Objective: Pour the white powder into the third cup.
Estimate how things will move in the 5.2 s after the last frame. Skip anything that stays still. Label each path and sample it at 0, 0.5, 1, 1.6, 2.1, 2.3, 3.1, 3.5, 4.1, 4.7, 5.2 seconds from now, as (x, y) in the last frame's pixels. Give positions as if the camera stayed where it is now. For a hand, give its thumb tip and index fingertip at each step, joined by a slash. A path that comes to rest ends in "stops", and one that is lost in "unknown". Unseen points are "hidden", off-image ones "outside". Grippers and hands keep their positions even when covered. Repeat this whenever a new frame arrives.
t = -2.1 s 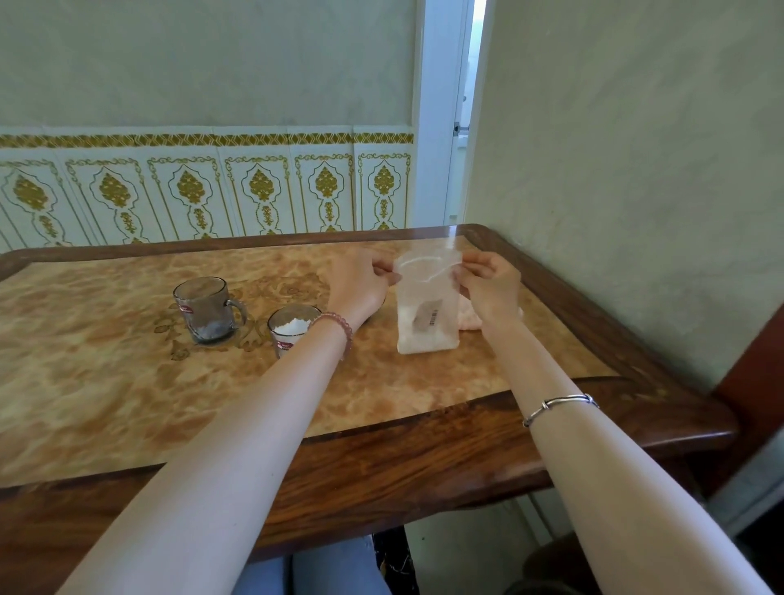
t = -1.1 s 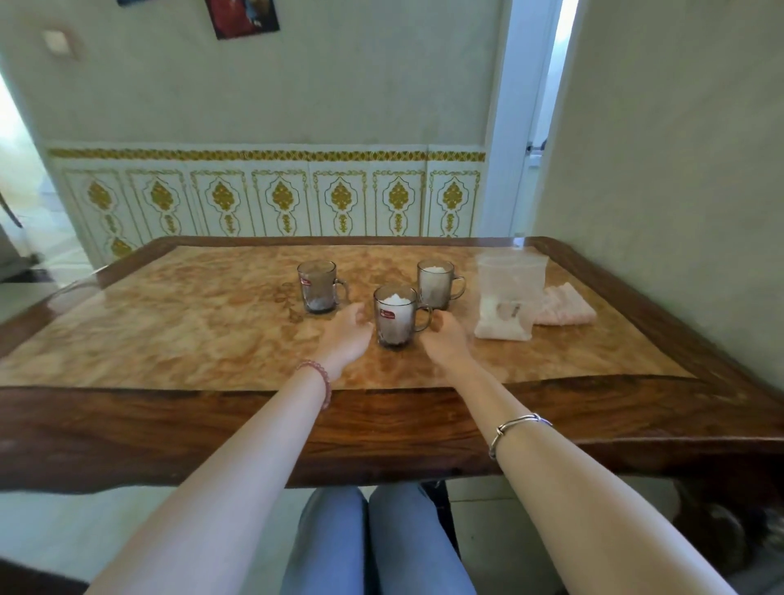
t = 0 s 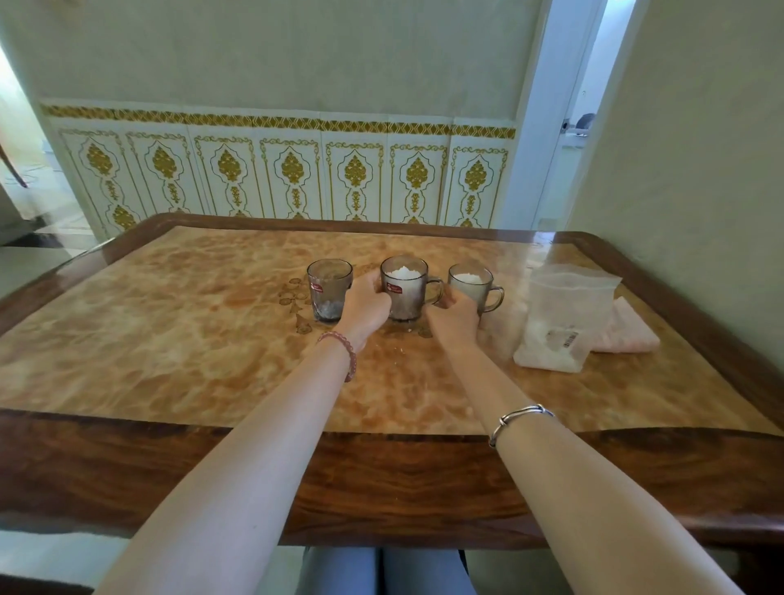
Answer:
clear plastic bag of white powder: (565, 319) (565, 319) (565, 319) (565, 319) (565, 319) (565, 319) (565, 319) (565, 319) (558, 315) (536, 300) (529, 266)
glass mug with red label: (330, 290) (330, 290) (330, 290) (332, 289) (342, 293) (365, 298) (446, 335) stops
left hand: (376, 302)/(401, 276) (382, 304)/(396, 272) (350, 293)/(359, 280) (328, 295)/(299, 270) (333, 307)/(322, 281) (356, 315)/(344, 288) (432, 335)/(416, 299) (530, 290)/(522, 251) (575, 298)/(541, 250) (552, 259)/(543, 262) (511, 236)/(507, 239)
right hand: (428, 314)/(422, 301) (421, 320)/(417, 310) (404, 317)/(419, 301) (358, 315)/(373, 287) (372, 323)/(365, 295) (401, 330)/(398, 298) (497, 358)/(491, 334) (600, 330)/(609, 321) (582, 298)/(581, 296) (539, 293)/(549, 306) (534, 288)/(526, 289)

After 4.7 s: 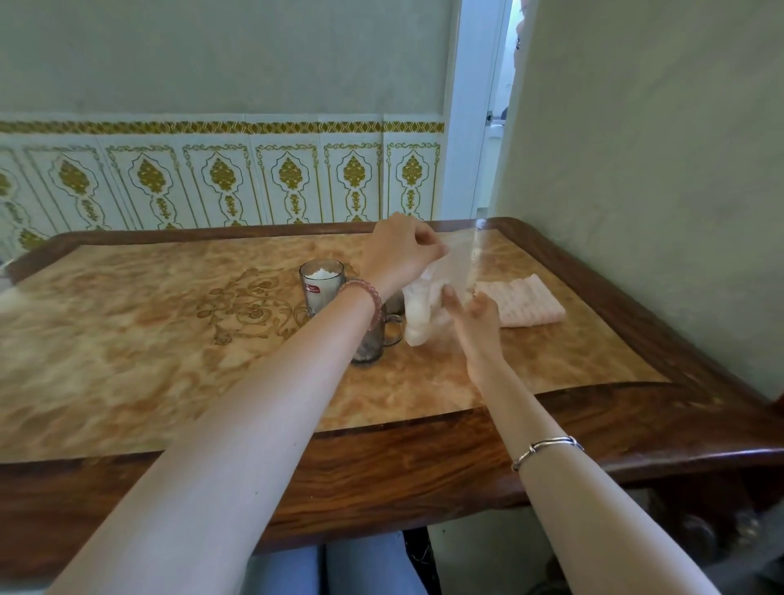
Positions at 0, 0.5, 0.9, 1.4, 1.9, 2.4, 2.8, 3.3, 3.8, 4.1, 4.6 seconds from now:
clear plastic bag of white powder: (441, 285) (430, 253) (402, 258) (389, 258) (388, 257) (384, 253) (387, 254) (393, 256) (387, 253) (385, 259) (385, 252)
left hand: (447, 244)/(440, 248) (404, 226)/(402, 229) (358, 259)/(359, 261) (343, 270)/(345, 274) (343, 272)/(343, 273) (341, 275)/(342, 274) (343, 272)/(342, 271) (351, 280)/(351, 281) stops
right hand: (440, 278)/(459, 289) (437, 274)/(435, 275) (422, 259)/(437, 255) (413, 246)/(415, 240) (409, 250)/(403, 239) (419, 241)/(409, 228) (423, 240)/(415, 231) (427, 239)/(414, 235) (426, 239)/(415, 233) (412, 241)/(404, 239) (387, 262)/(394, 247)

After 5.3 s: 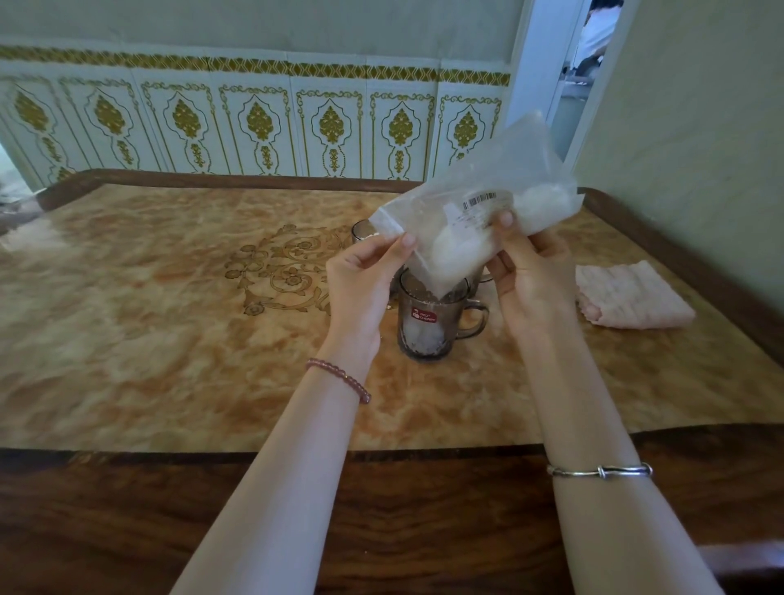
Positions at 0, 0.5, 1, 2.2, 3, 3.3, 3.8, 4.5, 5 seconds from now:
left hand: (413, 241)/(412, 239) (423, 247)/(420, 243) (420, 244)/(418, 242) (420, 243)/(418, 243) (416, 242)/(416, 242) (419, 243)/(420, 245) (424, 246)/(425, 248) (415, 239)/(415, 240) (411, 238)/(412, 237)
right hand: (495, 217)/(497, 206) (500, 211)/(494, 196) (507, 208)/(503, 190) (512, 210)/(511, 190) (530, 200)/(510, 188) (534, 198)/(516, 183) (533, 200)/(509, 180) (543, 193)/(511, 177) (486, 240)/(497, 195)

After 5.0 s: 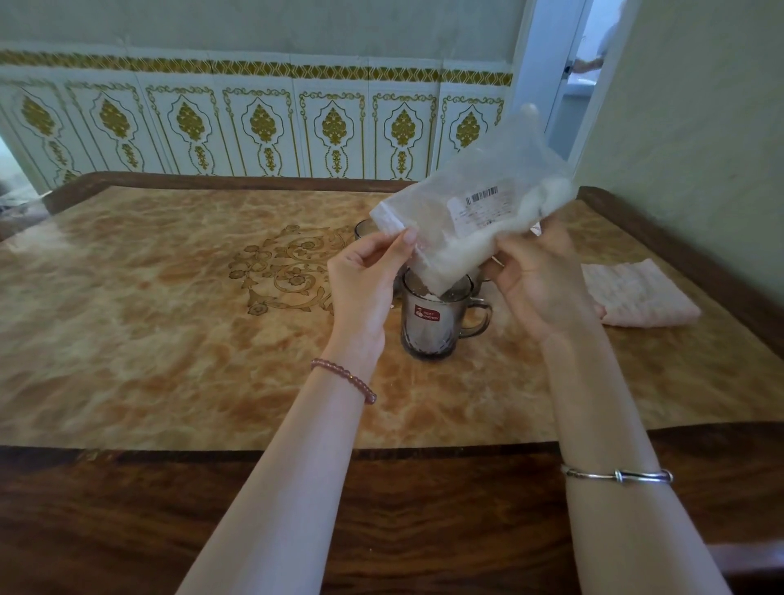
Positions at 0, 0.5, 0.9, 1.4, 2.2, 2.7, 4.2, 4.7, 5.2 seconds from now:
right hand: (490, 238)/(500, 193) (514, 209)/(522, 185) (506, 211)/(518, 182) (523, 202)/(527, 177) (527, 196)/(524, 183) (520, 198)/(511, 185) (489, 229)/(495, 190) (520, 198)/(510, 168) (538, 191)/(524, 159)

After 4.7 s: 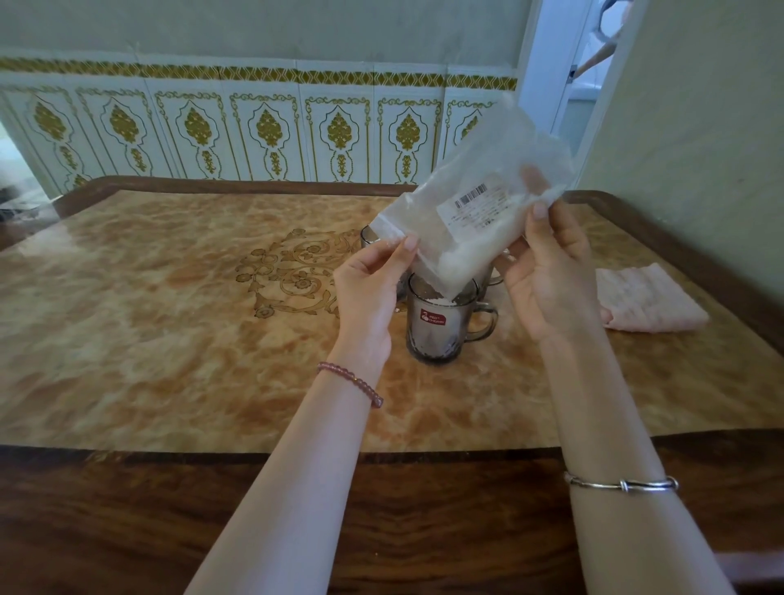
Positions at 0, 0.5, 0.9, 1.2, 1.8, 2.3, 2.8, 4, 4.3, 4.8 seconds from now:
clear plastic bag of white powder: (478, 200) (482, 197) (483, 206) (487, 204) (486, 202) (462, 186) (469, 185) (474, 194) (473, 192) (480, 191)
left hand: (417, 243)/(418, 242) (418, 243)/(418, 243) (433, 249)/(432, 248) (433, 248)/(432, 247) (432, 247)/(433, 244) (412, 237)/(412, 235) (424, 239)/(424, 237) stops
right hand: (526, 203)/(516, 173) (544, 196)/(530, 164) (533, 199)/(519, 169) (541, 200)/(527, 169) (552, 193)/(531, 162) (502, 217)/(491, 208) (506, 209)/(499, 199) (495, 220)/(502, 208) stops

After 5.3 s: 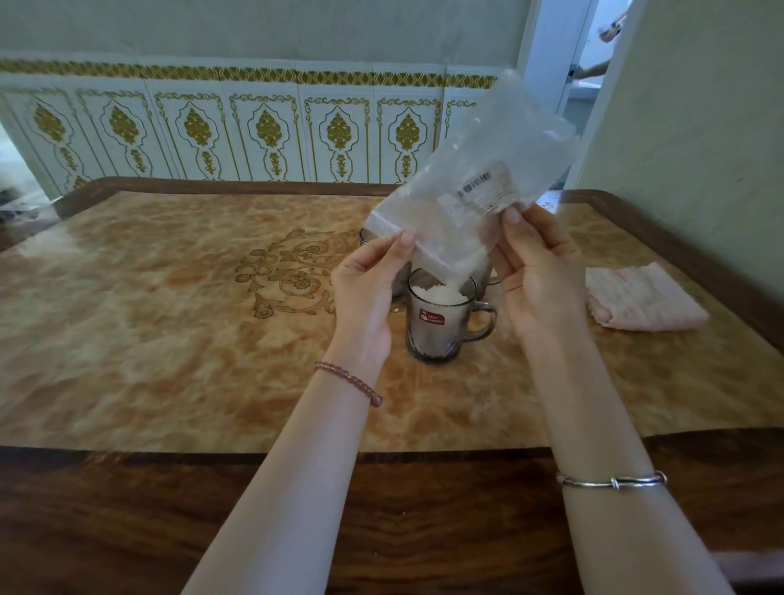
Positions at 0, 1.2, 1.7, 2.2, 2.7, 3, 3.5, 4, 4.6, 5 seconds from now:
clear plastic bag of white powder: (479, 184) (481, 184) (497, 197) (494, 186) (437, 196) (432, 185) (446, 159) (472, 173) (444, 183) (428, 204)
left hand: (418, 239)/(415, 235) (413, 237)/(412, 233) (438, 213)/(440, 213) (413, 149)/(434, 139) (413, 110)/(421, 102) (418, 67)/(416, 48) (433, 195)/(415, 190) (430, 241)/(426, 225) (422, 206)/(416, 189) (400, 195)/(404, 189)
right hand: (501, 217)/(508, 204) (502, 216)/(510, 204) (513, 232)/(524, 224) (497, 265)/(518, 251) (505, 172)/(502, 155) (462, 162)/(460, 157) (485, 143)/(485, 141) (498, 170)/(504, 164) (476, 171)/(473, 177) (476, 202)/(471, 189)

